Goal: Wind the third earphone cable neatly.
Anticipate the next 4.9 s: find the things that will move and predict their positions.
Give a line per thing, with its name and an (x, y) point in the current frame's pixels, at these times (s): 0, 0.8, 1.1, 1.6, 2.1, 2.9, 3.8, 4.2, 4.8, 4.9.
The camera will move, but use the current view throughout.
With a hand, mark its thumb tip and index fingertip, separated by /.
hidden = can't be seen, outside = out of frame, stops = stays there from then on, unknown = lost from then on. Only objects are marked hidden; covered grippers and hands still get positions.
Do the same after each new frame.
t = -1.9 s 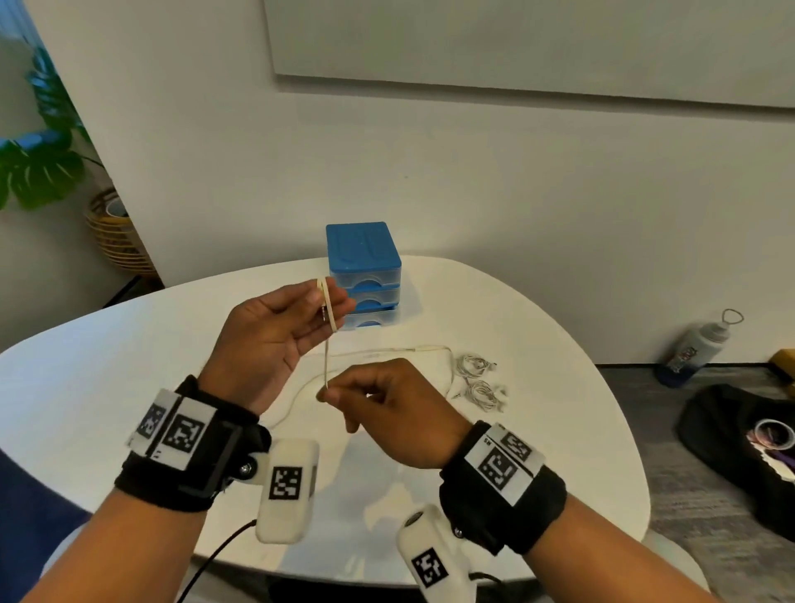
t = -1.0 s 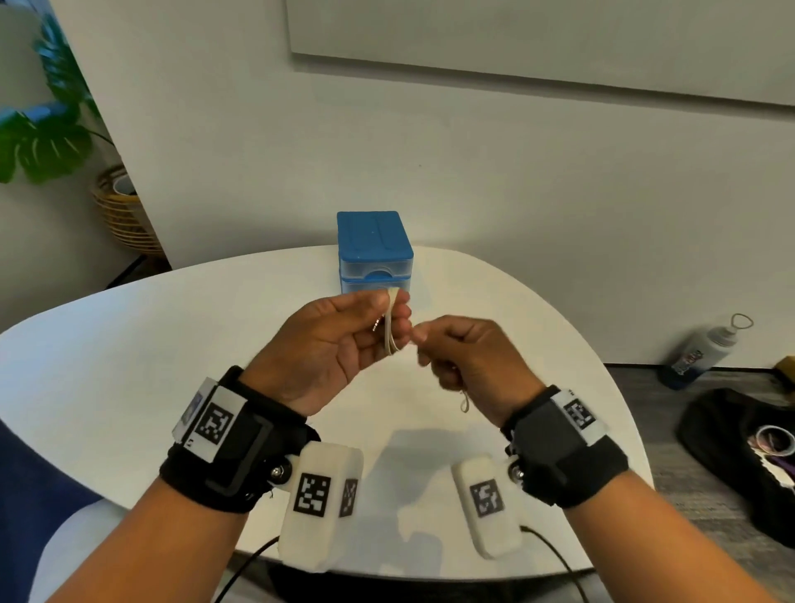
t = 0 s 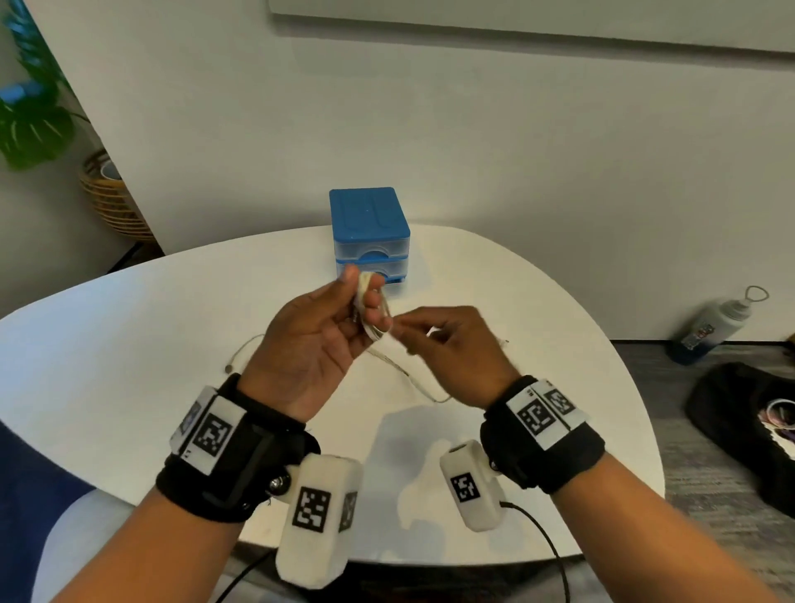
white earphone cable: (370, 307) (326, 302) (384, 334) (348, 305) (354, 339) (308, 285) (325, 287) (341, 297) (375, 351) (384, 362)
left hand: (349, 274)/(381, 281) (307, 270)/(321, 261) (363, 288)/(397, 327) (288, 255)/(358, 276) (343, 280)/(364, 329) (259, 226)/(275, 265) (308, 264)/(331, 247) (335, 275)/(348, 257) (380, 301)/(399, 323) (388, 307)/(403, 365)
right hand: (400, 318)/(391, 322) (359, 366)/(351, 378) (413, 290)/(405, 298) (357, 376)/(352, 386) (407, 324)/(406, 321) (390, 309)/(381, 308) (343, 356)/(336, 356) (337, 362)/(333, 355) (378, 338)/(380, 347) (387, 358)/(392, 349)

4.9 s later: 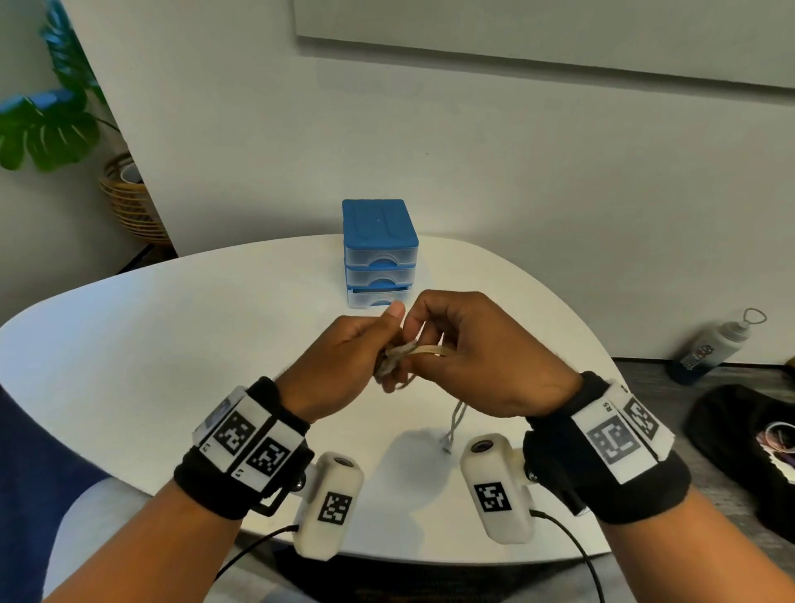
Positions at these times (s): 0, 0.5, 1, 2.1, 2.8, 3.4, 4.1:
white earphone cable: (397, 359) (364, 299) (386, 352) (390, 342) (389, 339) (385, 336) (382, 338)
left hand: (404, 308)/(414, 364) (342, 268)/(359, 285) (386, 309)/(391, 356) (381, 313)/(396, 335) (369, 304)/(391, 312) (369, 302)/(391, 307) (366, 307)/(385, 317)
right hand: (400, 356)/(405, 347) (413, 329)/(404, 336) (403, 313)/(402, 328) (409, 345)/(404, 350) (409, 323)/(402, 322) (405, 324)/(404, 320) (410, 318)/(402, 320)

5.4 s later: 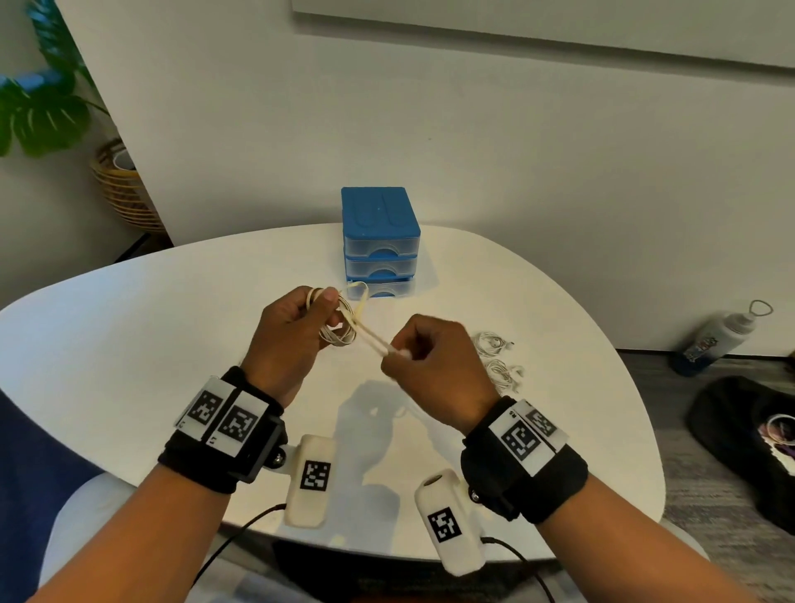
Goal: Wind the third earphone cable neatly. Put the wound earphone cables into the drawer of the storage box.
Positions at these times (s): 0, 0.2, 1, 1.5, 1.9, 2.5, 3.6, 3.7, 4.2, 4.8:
white earphone cable: (338, 316) (374, 341) (411, 336) (444, 283) (442, 245) (372, 270) (370, 239) (370, 239) hidden hidden
translucent plastic drawer: (383, 247) (383, 247) (383, 247) (383, 247) (387, 241) (374, 275) (375, 250) (376, 249) (374, 240) (374, 239)
left hand: (333, 293)/(339, 314) (370, 313)/(382, 329) (399, 334)/(380, 338) (399, 251)/(392, 263) (396, 229)/(396, 251) (394, 283)/(395, 289) (387, 249)/(389, 264) (387, 247)/(390, 262) (381, 241)/(387, 263) (386, 261)/(388, 284)
right hand: (380, 357)/(391, 347) (367, 342)/(369, 327) (420, 332)/(439, 335) (452, 278)/(464, 280) (450, 239)/(462, 239) (381, 261)/(389, 257) (446, 246)/(449, 247) (442, 244)/(445, 245) (412, 247)/(416, 243) (488, 339)/(487, 330)

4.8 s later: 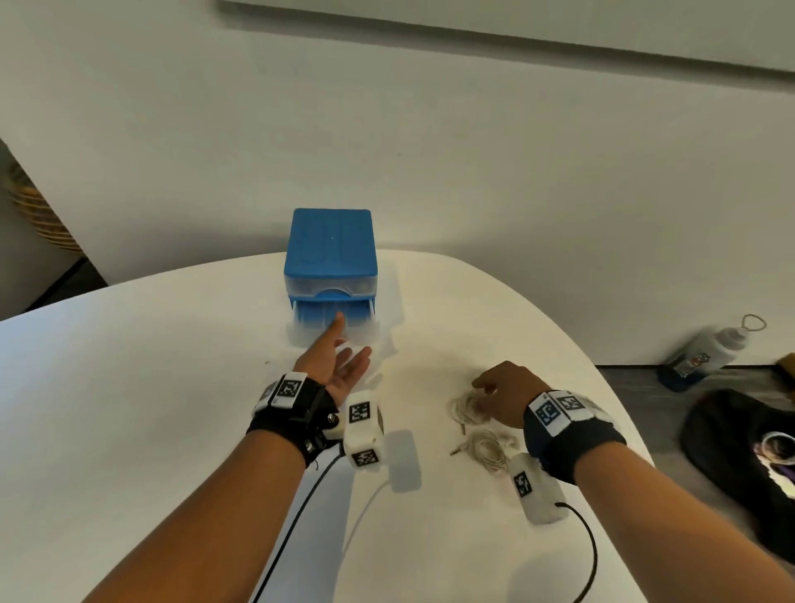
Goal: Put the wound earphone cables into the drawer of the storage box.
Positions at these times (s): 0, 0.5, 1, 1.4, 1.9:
white earphone cable: (470, 407) (440, 370) (326, 356) (332, 317) hidden
translucent plastic drawer: (333, 326) (330, 351) (314, 361) (331, 332) (334, 307)
left hand: (348, 313)/(353, 338) (346, 354)/(353, 374) (352, 387)/(356, 396) (350, 342)/(354, 364) (341, 311)/(352, 329)
right hand: (474, 401)/(473, 385) (449, 361)/(450, 361) (330, 334)/(333, 318) (459, 385)/(465, 379) (484, 443)/(478, 428)

